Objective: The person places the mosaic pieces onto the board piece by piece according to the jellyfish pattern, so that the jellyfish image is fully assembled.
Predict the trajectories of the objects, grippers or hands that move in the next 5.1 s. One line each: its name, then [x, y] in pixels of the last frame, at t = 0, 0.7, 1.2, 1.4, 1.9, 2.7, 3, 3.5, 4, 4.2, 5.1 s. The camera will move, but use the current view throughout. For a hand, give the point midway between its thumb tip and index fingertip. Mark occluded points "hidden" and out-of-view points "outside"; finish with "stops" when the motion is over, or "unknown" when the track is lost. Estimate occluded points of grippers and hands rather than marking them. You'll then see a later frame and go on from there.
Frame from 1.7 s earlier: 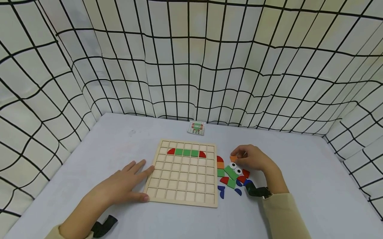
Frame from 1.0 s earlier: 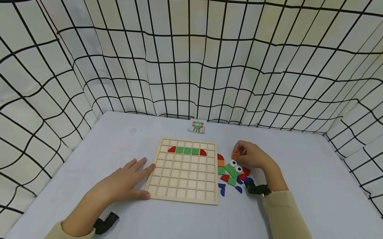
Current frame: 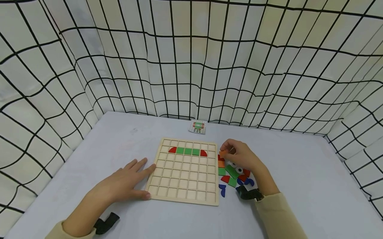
orange square tile: [223, 154] [210, 158] [205, 161] stops
right hand: [214, 153] [204, 156] [199, 161] [198, 161] [197, 161] [202, 157] [208, 153] [218, 150] [222, 151] [222, 152] [211, 157]

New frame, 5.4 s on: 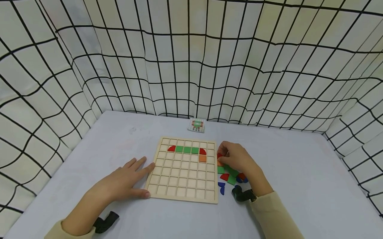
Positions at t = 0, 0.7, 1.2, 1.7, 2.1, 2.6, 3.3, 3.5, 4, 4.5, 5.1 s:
red quarter-circle tile: [220, 155] [210, 156] [202, 166] stops
right hand: [211, 157] [202, 156] [195, 165] [195, 165] [195, 166] [195, 167] [213, 156] [217, 154] [221, 166] [223, 167] [219, 164]

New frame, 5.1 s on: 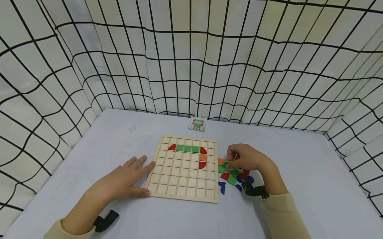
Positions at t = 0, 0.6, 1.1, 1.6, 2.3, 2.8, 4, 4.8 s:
green square tile: [227, 165] [209, 159] [196, 162] [194, 164] stops
right hand: [220, 163] [203, 157] [190, 161] [190, 164] [196, 160] [207, 156] [217, 166] [213, 167]

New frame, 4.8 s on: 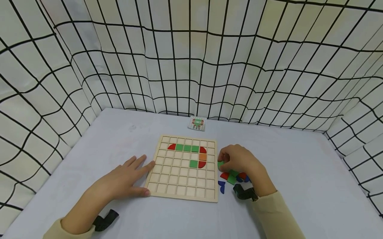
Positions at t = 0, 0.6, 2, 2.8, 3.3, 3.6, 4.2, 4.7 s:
green square tile: [221, 165] [217, 163] [185, 161] stops
right hand: [212, 166] [210, 162] [178, 159] [177, 160] [178, 160] [190, 155] [222, 157] [224, 167]

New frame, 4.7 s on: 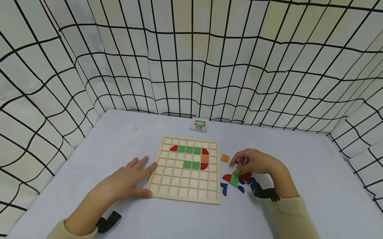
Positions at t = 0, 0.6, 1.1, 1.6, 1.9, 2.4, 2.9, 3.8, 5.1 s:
green square tile: [236, 174] [234, 172] [232, 169] [231, 169] [229, 167] [226, 164] [220, 162] [201, 163] [178, 163]
right hand: [226, 168] [226, 171] [224, 169] [224, 169] [222, 167] [218, 161] [213, 160] [196, 160] [172, 162]

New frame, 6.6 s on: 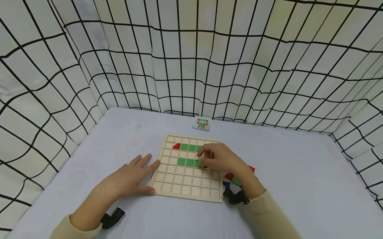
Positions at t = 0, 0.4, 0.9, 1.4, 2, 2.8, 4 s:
red quarter-circle tile: [229, 177] [229, 177] [229, 177] [229, 176] [229, 166] [222, 158] [186, 159]
right hand: [192, 159] [210, 163] [221, 176] [220, 177] [219, 167] [212, 156] [178, 158]

